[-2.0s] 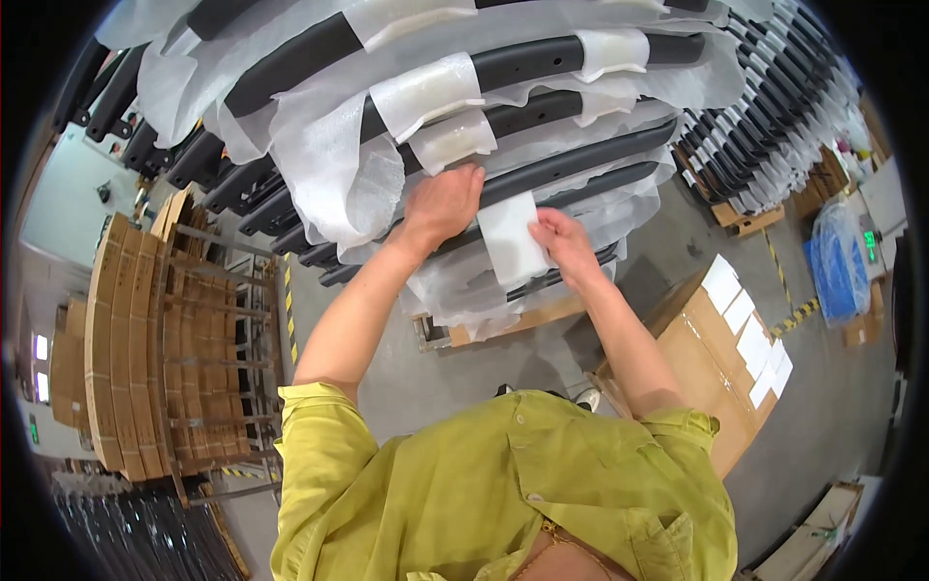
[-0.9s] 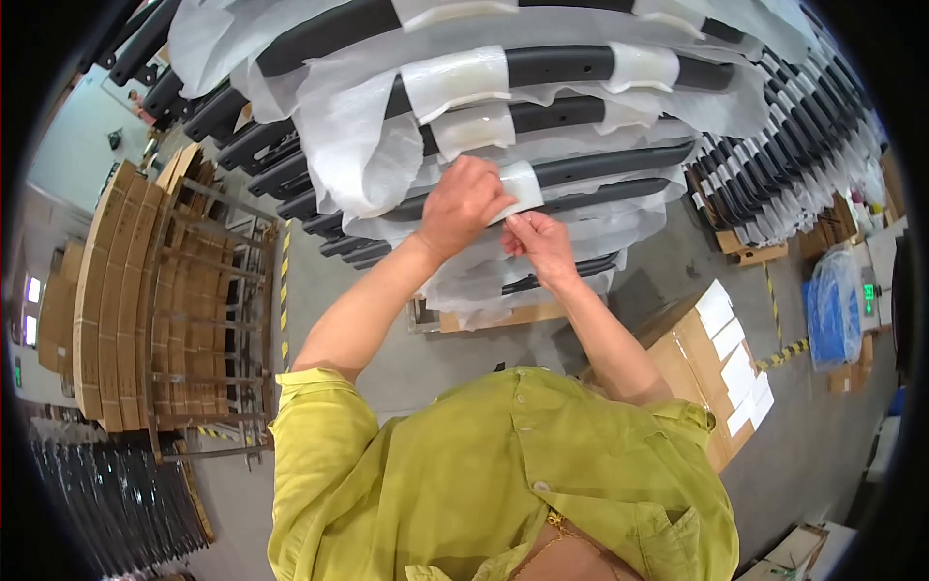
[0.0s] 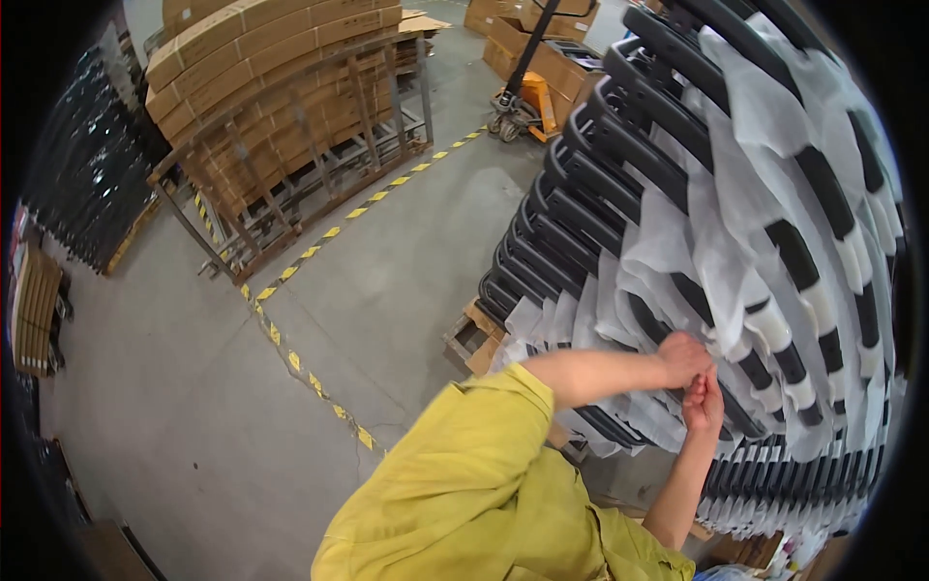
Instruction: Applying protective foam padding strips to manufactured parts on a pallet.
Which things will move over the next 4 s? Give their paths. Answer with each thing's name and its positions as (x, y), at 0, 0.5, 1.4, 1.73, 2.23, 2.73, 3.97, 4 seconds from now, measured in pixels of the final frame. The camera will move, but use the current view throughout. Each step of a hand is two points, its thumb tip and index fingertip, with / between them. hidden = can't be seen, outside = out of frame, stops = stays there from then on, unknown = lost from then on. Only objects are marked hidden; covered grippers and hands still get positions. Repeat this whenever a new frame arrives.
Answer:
white foam padding strip: (650, 533) (650, 533) (650, 533) (650, 533) (650, 537) (645, 531) (626, 535) (626, 536)
white foam padding strip: (656, 519) (656, 519) (656, 519) (656, 519) (656, 519) (656, 519) (639, 546) (639, 546)
left hand: (696, 375)/(691, 371) (716, 375)/(713, 370) (677, 322)/(693, 318) (643, 406)/(660, 395) (585, 466)/(601, 457) (580, 467)/(597, 460) (623, 532)/(620, 529) (622, 533)/(619, 530)
right hand: (715, 364)/(705, 373) (707, 393)/(720, 380) (630, 473)/(655, 465) (614, 546)/(621, 555) (644, 520)/(653, 529) (637, 524)/(641, 529) (626, 545)/(633, 547) (626, 543)/(633, 544)

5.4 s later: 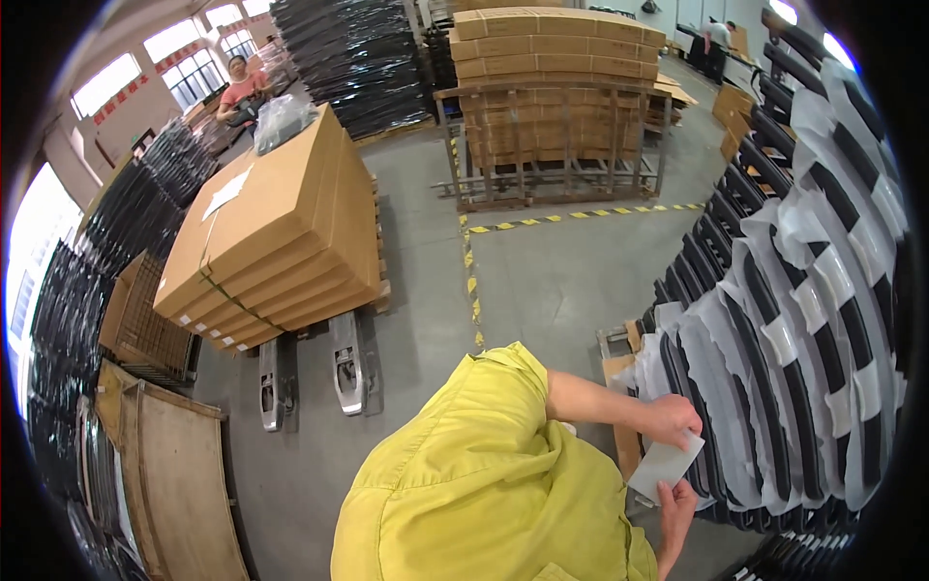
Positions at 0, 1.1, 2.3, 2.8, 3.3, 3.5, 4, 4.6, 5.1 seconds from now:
white foam padding strip: (666, 465) (682, 497) (715, 450) (721, 464) (734, 459) (739, 441) (739, 443) (749, 476) (769, 434)
left hand: (679, 453)/(689, 440) (700, 482)/(703, 481) (737, 441)/(738, 441) (747, 456)/(748, 454) (758, 441)/(758, 440) (762, 427)/(763, 427) (766, 433)/(769, 430) (762, 454)/(771, 453) (799, 390)/(801, 386)
right hand: (661, 484)/(662, 479) (652, 494)/(646, 503) (688, 443)/(685, 451) (698, 456)/(695, 461) (711, 456)/(709, 461) (715, 435)/(713, 441) (718, 440)/(717, 446) (710, 488)/(708, 485) (745, 453)/(741, 445)

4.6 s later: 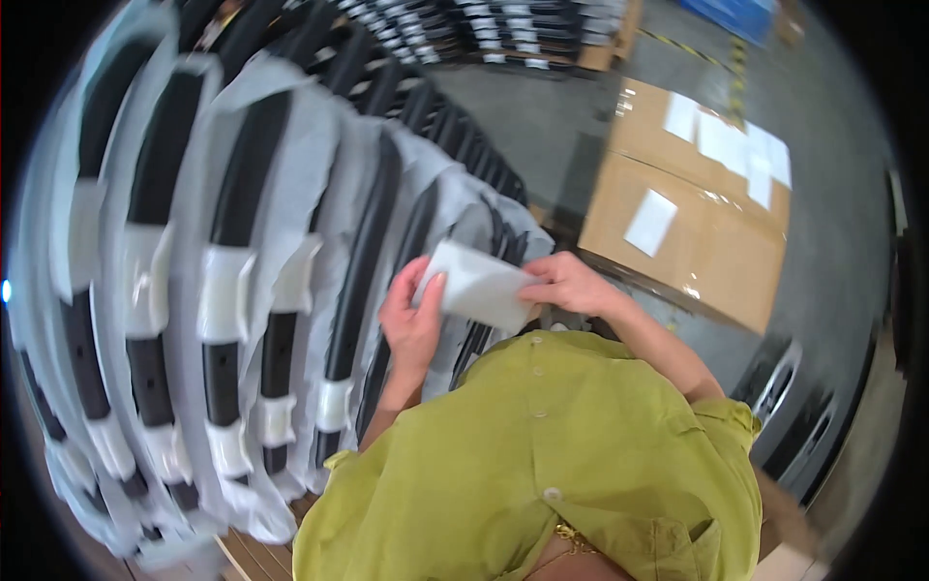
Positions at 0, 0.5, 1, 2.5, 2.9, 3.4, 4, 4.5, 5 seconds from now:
white foam padding strip: (478, 286) (413, 286) (388, 280) (346, 261) (339, 272) (374, 277) (393, 273) hidden hidden
taped cardboard box: (690, 196) (690, 196) (690, 196) (690, 196) (690, 196) (690, 196) (690, 196) (690, 196) (690, 165)
left hand: (439, 279)/(425, 261) (340, 316)/(335, 310) (340, 284)/(339, 283) (365, 271)/(351, 264) (344, 288)/(339, 275) (368, 308)/(334, 276) (399, 320)/(377, 301) (559, 223)/(552, 204) (602, 180)/(577, 170)
right hand: (525, 294)/(522, 291) (454, 279)/(451, 285) (441, 296)/(437, 295) (366, 230)/(378, 252) (382, 301)/(365, 292) (385, 268)/(381, 254) (662, 299)/(663, 290) (742, 266)/(744, 258) (760, 249)/(763, 261)

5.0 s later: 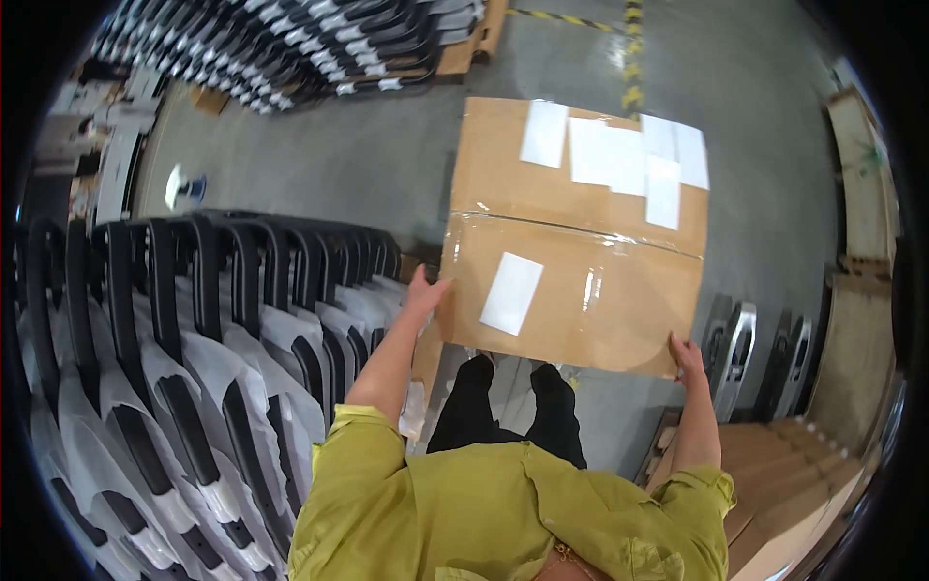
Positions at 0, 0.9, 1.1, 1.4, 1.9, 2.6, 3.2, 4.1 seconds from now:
white foam padding strip: (511, 293) (511, 293) (511, 293) (511, 293) (511, 293) (357, 222) (428, 333) (421, 469)
taped cardboard box: (576, 232) (548, 184) (541, 181) (502, 180) (467, 169) (460, 176) stops
left hand: (447, 281)/(419, 266) (437, 193)/(430, 189) (420, 185)/(416, 182) (370, 186)/(367, 183) (342, 188)/(345, 187) (345, 241)/(336, 239) (388, 329)/(391, 318) (379, 509)/(384, 501)
right hand: (673, 335)/(678, 341) (644, 308)/(648, 311) (620, 303)/(627, 306) (573, 291)/(589, 293) (528, 274)/(540, 275) (511, 349)/(524, 342) (473, 370)/(480, 335) outside

